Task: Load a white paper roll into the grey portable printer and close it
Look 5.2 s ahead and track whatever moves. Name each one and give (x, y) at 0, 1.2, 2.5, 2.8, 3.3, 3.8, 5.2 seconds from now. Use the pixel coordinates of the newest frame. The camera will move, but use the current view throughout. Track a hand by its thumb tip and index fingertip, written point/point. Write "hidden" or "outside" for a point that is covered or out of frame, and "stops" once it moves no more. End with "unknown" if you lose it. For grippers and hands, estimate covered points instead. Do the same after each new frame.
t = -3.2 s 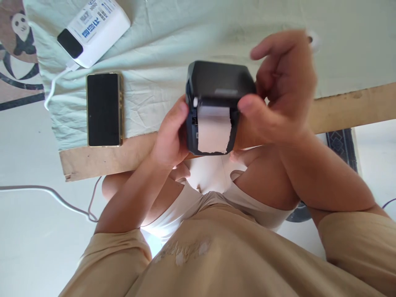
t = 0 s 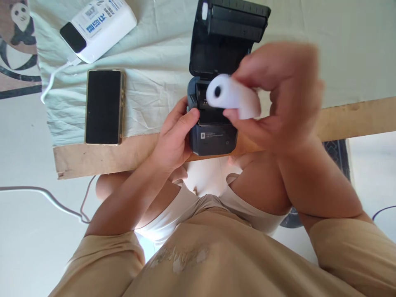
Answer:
grey portable printer: (212, 116) (218, 107) (213, 115) (211, 113) (210, 109) (211, 110) (207, 106)
thick white paper roll with narrow core: (233, 96) (220, 127) (210, 150) (211, 148) (208, 147) (206, 144) hidden
left hand: (197, 99)/(206, 102) (217, 139)/(209, 100) (194, 101)/(204, 112) (206, 105)/(209, 98) (179, 84)/(209, 92) (189, 86)/(213, 94) (184, 93)/(201, 101)
right hand: (234, 102)/(225, 81) (264, 82)/(272, 25) (217, 134)/(220, 76) (220, 132)/(218, 72) (219, 122)/(219, 72) (220, 127)/(231, 74) unknown

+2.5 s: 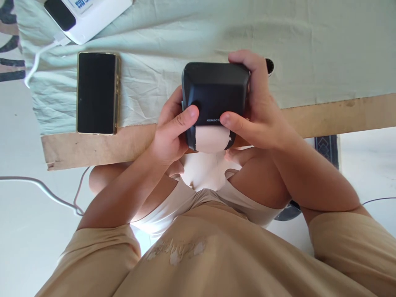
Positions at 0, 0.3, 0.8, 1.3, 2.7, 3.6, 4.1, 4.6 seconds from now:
grey portable printer: (214, 103) (212, 101) (211, 97) (212, 98) (207, 95) (209, 96) (208, 98) (207, 107)
thin white paper roll with wide core: (269, 67) (269, 67) (269, 67) (269, 67) (269, 67) (269, 67) (257, 67) (230, 85)
thick white paper roll with narrow core: (212, 138) (212, 136) (209, 136) (207, 132) hidden hidden (310, 46) (310, 46)
left hand: (195, 86)/(205, 100) (209, 89)/(210, 86) (180, 67)/(210, 79) (191, 69)/(214, 82) (184, 78)/(202, 88) (188, 81)/(205, 91) (190, 82)/(202, 88) (207, 102)/(205, 88)
right hand: (218, 122)/(222, 63) (222, 119)/(220, 58) (220, 110)/(222, 56) (222, 115)/(235, 59) unknown

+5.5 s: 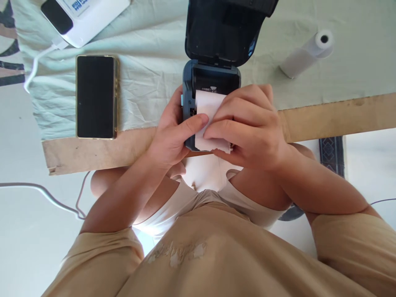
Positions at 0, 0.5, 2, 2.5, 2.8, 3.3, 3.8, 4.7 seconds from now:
grey portable printer: (212, 87) (216, 93) (217, 106) (217, 105) (216, 107) (220, 106) (220, 95) (213, 101)
thin white paper roll with wide core: (210, 116) (219, 121) (217, 145) (217, 143) (212, 143) (216, 141) (222, 116) (320, 55)
left hand: (202, 109)/(201, 93) (219, 122)/(206, 91) (211, 108)/(207, 102) unknown
right hand: (209, 132)/(211, 139) (257, 83)/(264, 27) (228, 131)/(219, 72) (219, 128)/(220, 76) (226, 137)/(219, 80) (230, 140)/(224, 78) (274, 62)/(271, 78) (330, 46)/(265, 58)

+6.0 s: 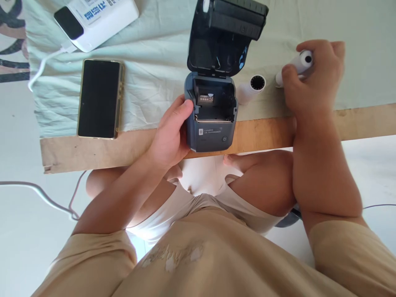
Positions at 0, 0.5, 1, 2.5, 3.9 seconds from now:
thick white paper roll with narrow core: (296, 67) (317, 48) hidden (214, 121) (217, 138)
left hand: (190, 96)/(203, 101) (191, 96)/(204, 101) (201, 102)/(204, 100) (211, 118)/(206, 105) (215, 138)/(194, 79)
right hand: (285, 76)/(292, 52) (304, 66)/(338, 17) unknown

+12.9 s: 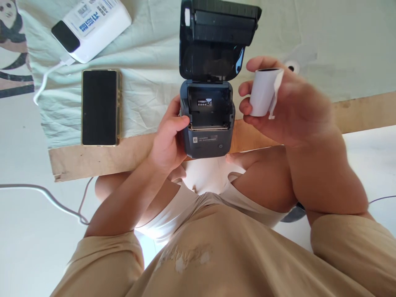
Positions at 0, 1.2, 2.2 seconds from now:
grey portable printer: (207, 114) (208, 125) (209, 105)
thin white paper roll with wide core: (265, 92) (213, 106) (211, 127)
left hand: (192, 108)/(196, 100) (195, 113)/(197, 98) (210, 127)/(199, 95)
right hand: (260, 96)/(247, 69) (229, 108)/(220, 110) (212, 153)/(219, 144)

